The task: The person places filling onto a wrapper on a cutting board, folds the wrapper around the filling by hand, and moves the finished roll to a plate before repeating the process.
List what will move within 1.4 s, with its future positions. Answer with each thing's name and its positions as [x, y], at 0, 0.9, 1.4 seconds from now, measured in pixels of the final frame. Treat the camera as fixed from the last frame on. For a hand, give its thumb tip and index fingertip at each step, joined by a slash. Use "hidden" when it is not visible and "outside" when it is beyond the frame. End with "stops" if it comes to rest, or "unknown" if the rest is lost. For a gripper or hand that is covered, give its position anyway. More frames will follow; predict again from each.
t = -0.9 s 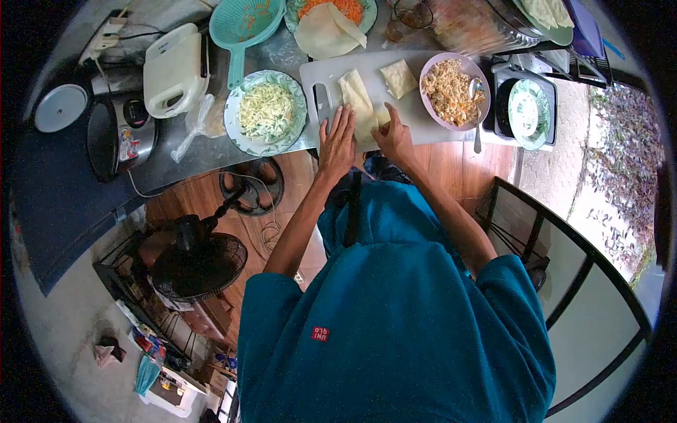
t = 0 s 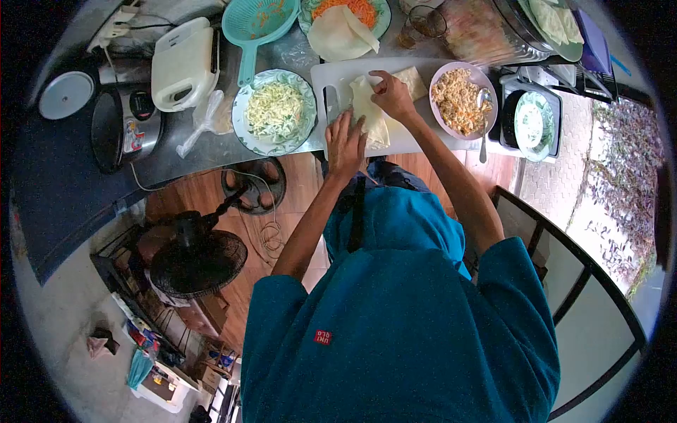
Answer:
left hand: [364, 134]/[362, 117] [363, 120]/[355, 106] [362, 121]/[353, 108]

